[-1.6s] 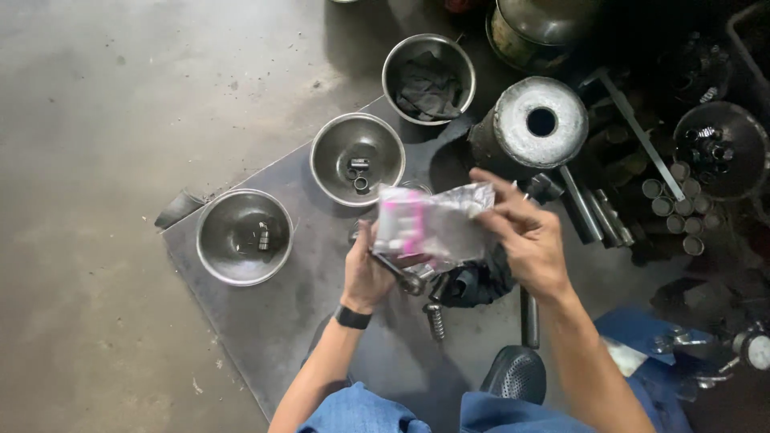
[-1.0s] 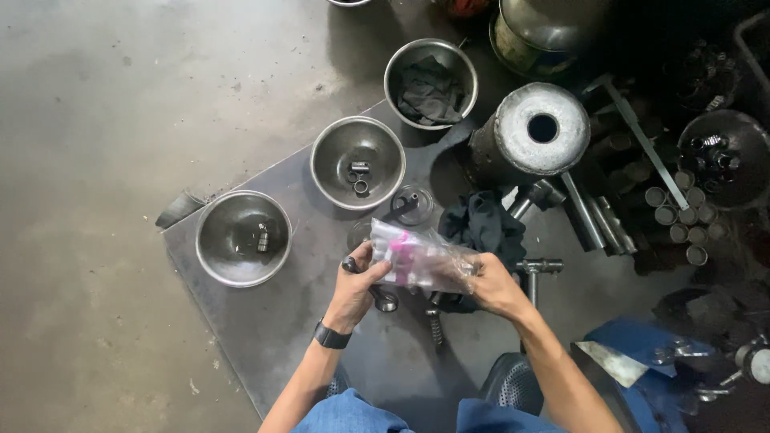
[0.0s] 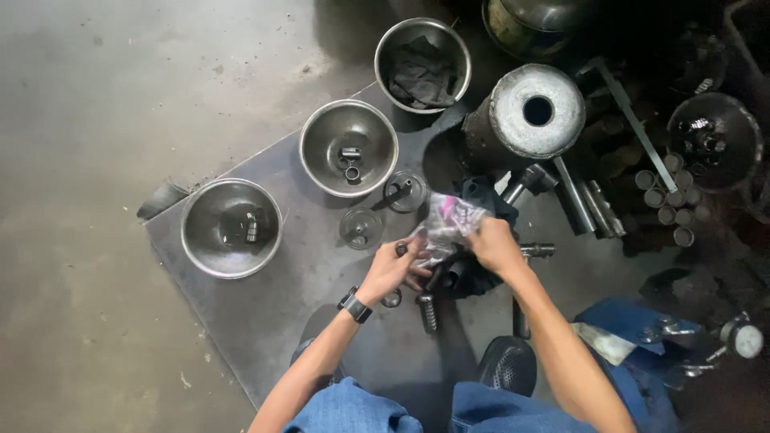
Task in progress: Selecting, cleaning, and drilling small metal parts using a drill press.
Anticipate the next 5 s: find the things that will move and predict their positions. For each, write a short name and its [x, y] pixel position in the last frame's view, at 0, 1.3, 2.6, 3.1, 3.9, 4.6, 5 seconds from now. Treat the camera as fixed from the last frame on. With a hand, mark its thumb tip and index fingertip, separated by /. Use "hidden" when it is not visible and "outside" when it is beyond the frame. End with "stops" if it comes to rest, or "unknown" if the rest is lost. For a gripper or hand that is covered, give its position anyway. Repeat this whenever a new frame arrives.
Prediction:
clear plastic bag of pink-capped tubes: [456, 218] [464, 203] stops
dark metal connecting rod: [396, 273] [396, 252] [389, 239] [385, 245] [396, 260] [403, 266] [401, 266]
small clear plastic tube: hidden [405, 217] [317, 177] [363, 219] [376, 231] [385, 237] [381, 237]
small shiny steel pin: hidden hidden hidden [438, 232] [419, 227] stops
left hand: [419, 244]/[421, 237] [405, 214]/[421, 211] [320, 172]/[340, 168] [382, 214]/[396, 204] [394, 228]/[407, 221] [407, 236]/[415, 227] [402, 231]/[412, 228]
right hand: [465, 231]/[470, 231] [425, 233]/[405, 227] [403, 269]/[396, 272] [433, 242]/[425, 215] [425, 238]/[427, 220] [423, 238]/[419, 222] [427, 243]/[426, 228]

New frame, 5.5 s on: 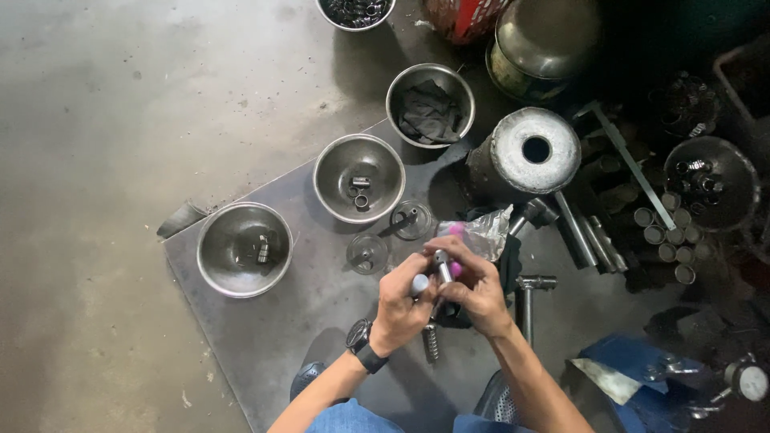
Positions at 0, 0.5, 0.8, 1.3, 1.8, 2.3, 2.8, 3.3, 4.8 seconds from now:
dark metal connecting rod: [433, 283] [436, 289] [432, 295] [428, 281] [425, 269] [420, 268] [427, 304] [377, 294] [394, 274]
small clear plastic tube: [419, 285] [423, 297] [411, 291] [408, 281] [411, 280] [405, 278] [413, 297] [362, 290] [419, 244]
small pink cap: [455, 269] [458, 274] [456, 276] [466, 271] [475, 274] [467, 273] [468, 278] hidden [472, 245]
small shiny steel pin: [444, 271] [440, 256] [438, 280] [435, 256] [439, 251] [434, 250] [447, 271] hidden [460, 253]
left hand: [433, 277]/[434, 264] [440, 289]/[435, 271] [433, 282]/[438, 272] [429, 274]/[431, 263] [433, 266]/[427, 256] [425, 264]/[421, 255] [418, 267]/[441, 295] [347, 262]/[374, 286] [408, 256]/[411, 251]
right hand: [442, 293]/[435, 244] [439, 282]/[436, 242] [438, 302]/[431, 263] [436, 276]/[434, 246] [444, 263]/[450, 246] [437, 265]/[439, 249] [446, 281]/[445, 266] [543, 229]/[537, 228] [469, 245]/[463, 232]

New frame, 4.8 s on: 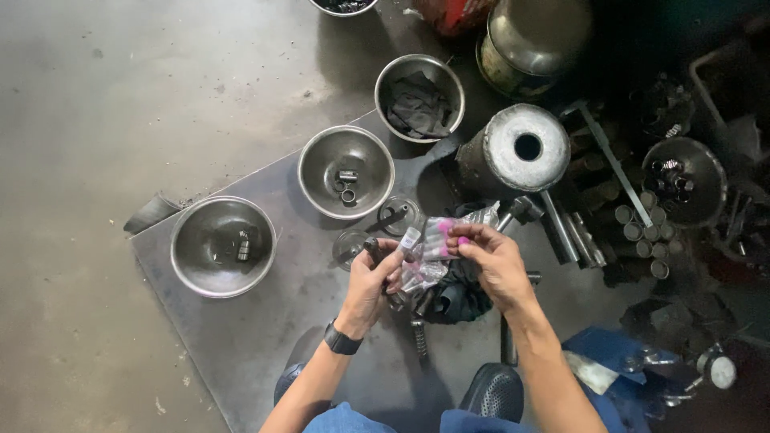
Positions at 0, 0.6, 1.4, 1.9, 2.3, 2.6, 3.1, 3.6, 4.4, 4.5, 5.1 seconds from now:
clear plastic bag of pink-capped tubes: [460, 229] [460, 229] [460, 229] [460, 229] [460, 229] [460, 229] [487, 230] [476, 230] [466, 237] stops
dark metal connecting rod: [384, 272] [390, 275] [395, 280] [403, 289] [407, 289] [411, 287] [475, 227] [456, 221] [411, 259] [405, 264] [373, 291]
small clear plastic tube: [409, 241] [417, 249] [423, 255] [422, 260] [429, 262] [434, 264] [533, 248] hidden hidden hidden hidden
small pink cap: [463, 242] [457, 240] [428, 245] [430, 249] [431, 253] [439, 255] [536, 241] hidden hidden hidden hidden
left hand: [398, 253]/[401, 248] [406, 261]/[408, 255] [413, 268]/[409, 265] [420, 269]/[426, 268] [423, 271]/[429, 267] [428, 271]/[432, 268] [493, 231]/[474, 224] [467, 221]/[459, 223] [395, 279]/[407, 254] [403, 271]/[410, 245] [389, 279]/[390, 281]
right hand: [460, 242]/[454, 228] [459, 238]/[447, 229] [414, 288]/[426, 236] [418, 286]/[428, 241] [425, 285]/[435, 241] [426, 285]/[440, 245] [528, 247]/[530, 233] [497, 225]/[501, 222] [440, 272]/[447, 268] [441, 272]/[448, 267] [430, 284]/[440, 261]

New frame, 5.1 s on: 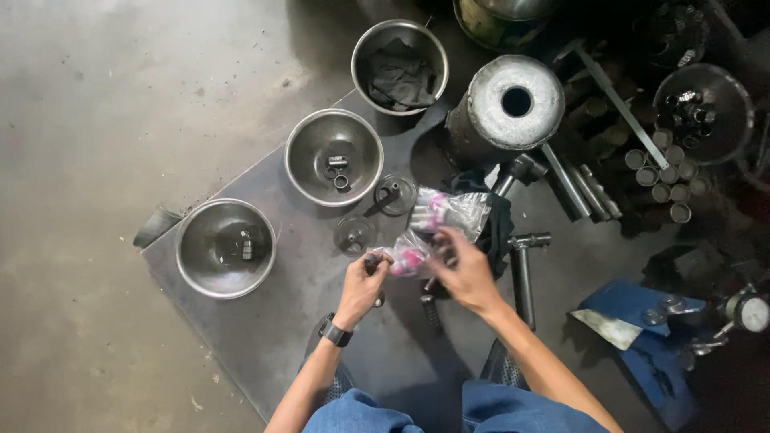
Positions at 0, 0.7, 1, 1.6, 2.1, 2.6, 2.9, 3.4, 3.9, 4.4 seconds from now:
clear plastic bag of pink-capped tubes and pins: [405, 255] [403, 231] [410, 235] [414, 240] [426, 241] [420, 242] [411, 243] [404, 247] [413, 249] [411, 250]
dark metal connecting rod: [373, 277] [357, 254] [393, 281] [379, 283] [394, 287] [384, 288] [388, 288] [381, 285] [387, 286] [394, 292]
left hand: [387, 263]/[389, 265] [368, 232]/[376, 230] [371, 238]/[391, 238] [407, 254]/[409, 249] [421, 261]/[414, 238] [399, 261]/[397, 254] [394, 259]/[396, 245] [401, 268]/[400, 246] [411, 268]/[404, 243] [407, 267]/[409, 257]
right hand: [427, 263]/[436, 238] [426, 246]/[421, 240] [441, 254]/[431, 244] [438, 272]/[428, 250] [421, 279]/[414, 270] [433, 273]/[425, 270] [445, 267]/[426, 259] [432, 259]/[428, 262] [435, 258]/[430, 259] [424, 269]/[419, 269]

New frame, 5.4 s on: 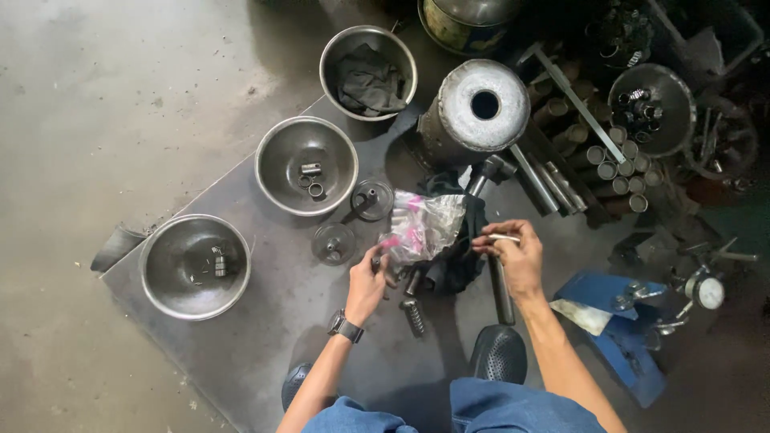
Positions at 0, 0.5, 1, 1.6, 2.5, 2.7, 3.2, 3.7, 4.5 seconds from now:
clear plastic bag of pink-capped tubes: [436, 216] [416, 224] [410, 223] [631, 125] hidden hidden hidden hidden hidden
clear plastic bag of pink-capped tubes and pins: [410, 239] [411, 235] [404, 235] [625, 133] hidden hidden hidden hidden hidden
dark metal connecting rod: [379, 266] [387, 269] [360, 248] [509, 86] [501, 105] [503, 107] hidden hidden hidden
small shiny steel pin: [504, 238] hidden hidden hidden hidden hidden outside hidden hidden
left hand: [387, 257]/[383, 245] [392, 268]/[402, 244] [375, 239]/[381, 221] [527, 108]/[552, 81] [525, 130]/[535, 101] [524, 124]/[536, 100] unknown
right hand: [493, 234]/[494, 227] [429, 232]/[431, 228] [420, 229]/[418, 219] [657, 121]/[646, 112] [657, 35]/[682, 23] [650, 40]/[644, 41] outside unknown

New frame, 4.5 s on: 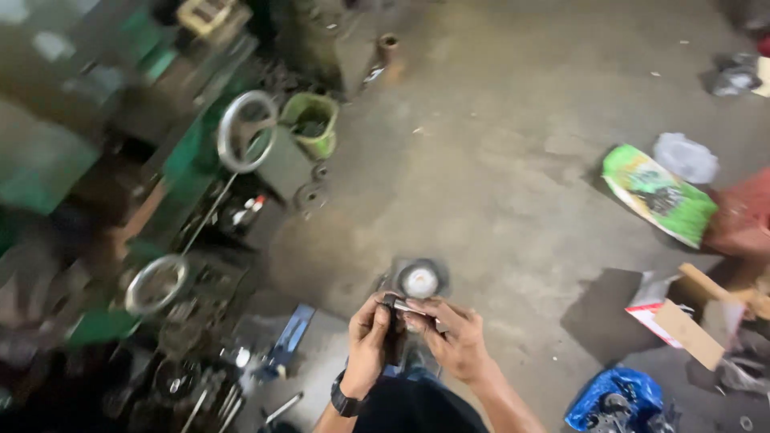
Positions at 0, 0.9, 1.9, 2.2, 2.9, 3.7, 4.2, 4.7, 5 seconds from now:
dark metal connecting rod: [392, 328] [421, 41] outside outside outside outside outside outside outside
small shiny steel pin: [408, 307] [440, 5] outside outside outside outside hidden hidden hidden
left hand: [384, 306]/[400, 300] [424, 24]/[431, 33] outside outside outside outside outside outside outside
right hand: [413, 317]/[417, 300] [440, 7]/[440, 2] outside outside outside outside outside outside outside

